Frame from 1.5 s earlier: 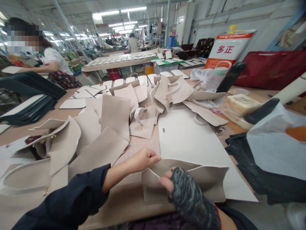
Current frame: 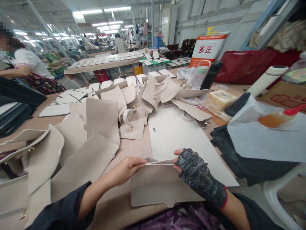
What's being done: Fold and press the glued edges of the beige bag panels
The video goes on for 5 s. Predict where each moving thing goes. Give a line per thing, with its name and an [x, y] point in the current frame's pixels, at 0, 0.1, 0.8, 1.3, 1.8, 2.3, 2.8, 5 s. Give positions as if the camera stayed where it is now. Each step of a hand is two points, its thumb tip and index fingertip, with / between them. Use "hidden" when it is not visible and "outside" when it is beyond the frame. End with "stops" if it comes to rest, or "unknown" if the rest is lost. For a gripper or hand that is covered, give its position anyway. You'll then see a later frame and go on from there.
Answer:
beige bag panel with handle: [165, 183] [165, 184] [162, 186] [159, 185] [159, 186] [158, 185] [162, 187] outside
left hand: [145, 167]/[149, 168] [146, 168]/[150, 169] [158, 165]/[161, 169] [155, 165]/[157, 168] [164, 167]/[166, 171] [173, 169]/[170, 170] [161, 167]/[159, 168] [174, 151]/[175, 143]
right hand: [176, 163]/[175, 162] [175, 163]/[174, 160] [175, 169]/[172, 165] [185, 171]/[180, 163] [184, 172]/[179, 165] [180, 169]/[179, 166] [175, 169]/[178, 172] outside

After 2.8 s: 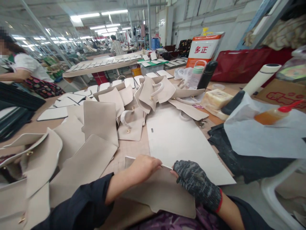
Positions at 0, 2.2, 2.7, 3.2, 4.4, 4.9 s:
beige bag panel with handle: [160, 187] outside outside hidden hidden hidden
beige bag panel with handle: [189, 110] [189, 110] [173, 124] [156, 140] [153, 173] [150, 167]
left hand: [159, 167]/[157, 169] [171, 151]/[172, 143] unknown
right hand: [173, 169]/[176, 172] outside unknown

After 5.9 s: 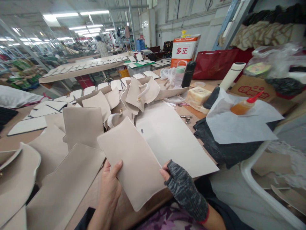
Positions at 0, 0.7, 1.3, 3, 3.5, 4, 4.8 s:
beige bag panel with handle: [133, 162] [133, 161] [138, 167] hidden hidden hidden hidden
beige bag panel with handle: [171, 93] [171, 93] [171, 93] [171, 93] [167, 107] [160, 131] [147, 169]

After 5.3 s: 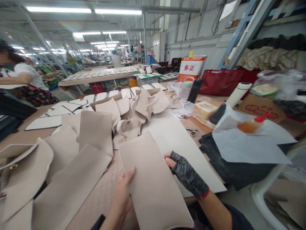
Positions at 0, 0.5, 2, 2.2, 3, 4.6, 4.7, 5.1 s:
beige bag panel with handle: [151, 181] [151, 184] [146, 188] [143, 183] [147, 165] [150, 176] [150, 174] [145, 179]
left hand: [137, 169]/[135, 165] [138, 168]/[136, 164] [137, 167]/[130, 160] [155, 180]/[149, 189] [139, 167]/[138, 178] [146, 172]/[141, 184] [146, 170]/[142, 181] [148, 169]/[147, 179]
right hand: [166, 160]/[164, 164] [167, 167]/[166, 173] [161, 176]/[162, 178] [154, 178]/[158, 182] [158, 152]/[160, 154] unknown

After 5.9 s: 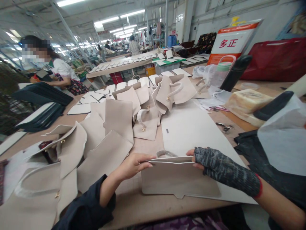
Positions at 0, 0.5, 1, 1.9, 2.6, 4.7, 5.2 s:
beige bag panel with handle: [201, 88] [201, 88] [201, 88] [201, 88] [201, 88] [195, 86] [189, 103]
left hand: [152, 166]/[157, 159] [153, 166]/[158, 164] [167, 167]/[172, 165] [166, 163]/[168, 164] [185, 162]/[187, 164] unknown
right hand: [197, 162]/[188, 157] [195, 158]/[189, 155] [191, 160]/[187, 158] [199, 165]/[192, 150] [195, 160]/[192, 161] [197, 77]/[197, 77] unknown

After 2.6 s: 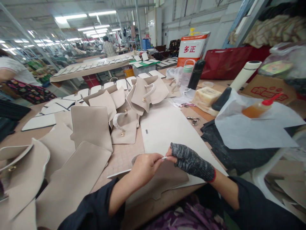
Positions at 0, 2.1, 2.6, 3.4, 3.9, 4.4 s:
beige bag panel with handle: [173, 87] [162, 78] [157, 103] [143, 172] [134, 171] [134, 176]
right hand: [168, 157]/[168, 159] [168, 79]/[168, 79] unknown

